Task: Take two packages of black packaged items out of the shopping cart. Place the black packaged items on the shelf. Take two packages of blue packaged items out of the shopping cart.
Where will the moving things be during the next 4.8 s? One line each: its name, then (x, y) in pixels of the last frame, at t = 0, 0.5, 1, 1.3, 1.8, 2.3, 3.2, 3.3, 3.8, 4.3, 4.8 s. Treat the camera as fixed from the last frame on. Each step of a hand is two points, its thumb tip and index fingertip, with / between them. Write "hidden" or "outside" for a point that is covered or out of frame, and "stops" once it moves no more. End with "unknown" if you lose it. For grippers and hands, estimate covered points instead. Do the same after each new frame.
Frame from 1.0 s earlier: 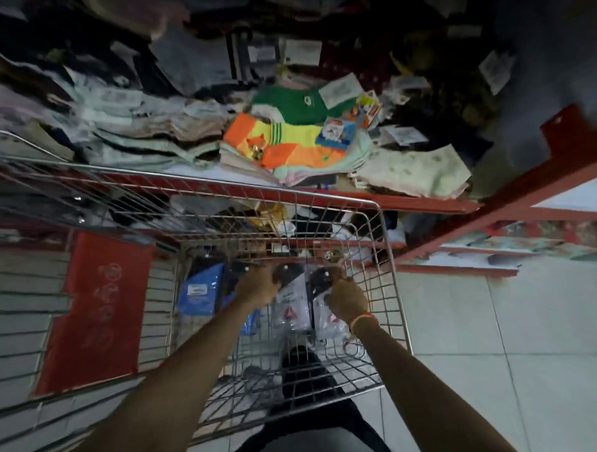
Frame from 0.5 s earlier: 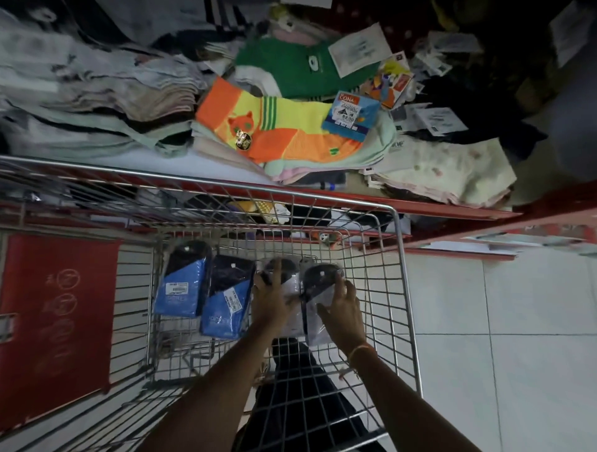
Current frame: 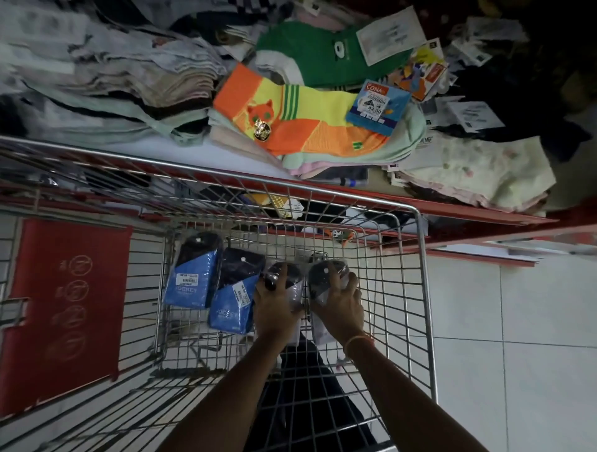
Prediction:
black and grey Reebok sock pack: (284, 302) (283, 306) (266, 282) (268, 216) hidden hidden hidden hidden hidden hidden hidden
black and grey Reebok sock pack: (329, 301) (330, 302) (346, 279) (419, 226) hidden hidden hidden hidden hidden hidden hidden
left hand: (318, 298)/(282, 261) (317, 301)/(278, 264) (290, 294)/(251, 218) (317, 230)/(228, 54) unknown
right hand: (304, 300)/(332, 263) (306, 309)/(333, 263) (321, 291)/(370, 220) (375, 244)/(552, 76) unknown

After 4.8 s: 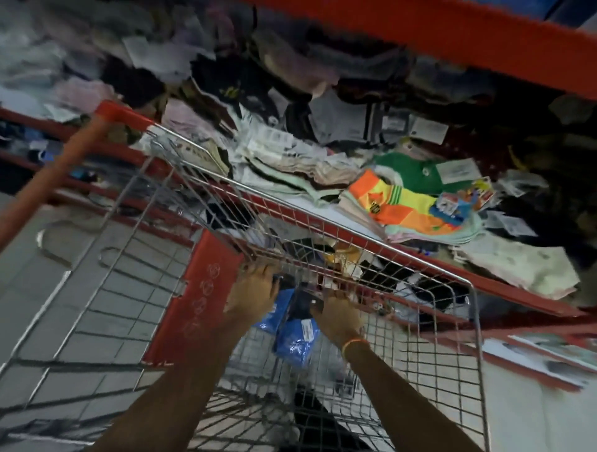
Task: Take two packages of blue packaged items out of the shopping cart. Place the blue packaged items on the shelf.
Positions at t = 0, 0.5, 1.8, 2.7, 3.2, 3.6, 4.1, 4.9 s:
blue Jockey sock pack: (275, 304) (277, 298) (278, 312) outside outside outside outside outside
blue Jockey sock pack: (298, 329) (300, 322) (331, 305) outside outside outside outside outside
left hand: (275, 281)/(273, 271) (287, 299)/(277, 275) (295, 315)/(269, 272) (485, 8)/outside outside outside outside outside
right hand: (311, 300)/(324, 302) (288, 312)/(321, 301) (312, 311)/(334, 265) (560, 20)/outside unknown

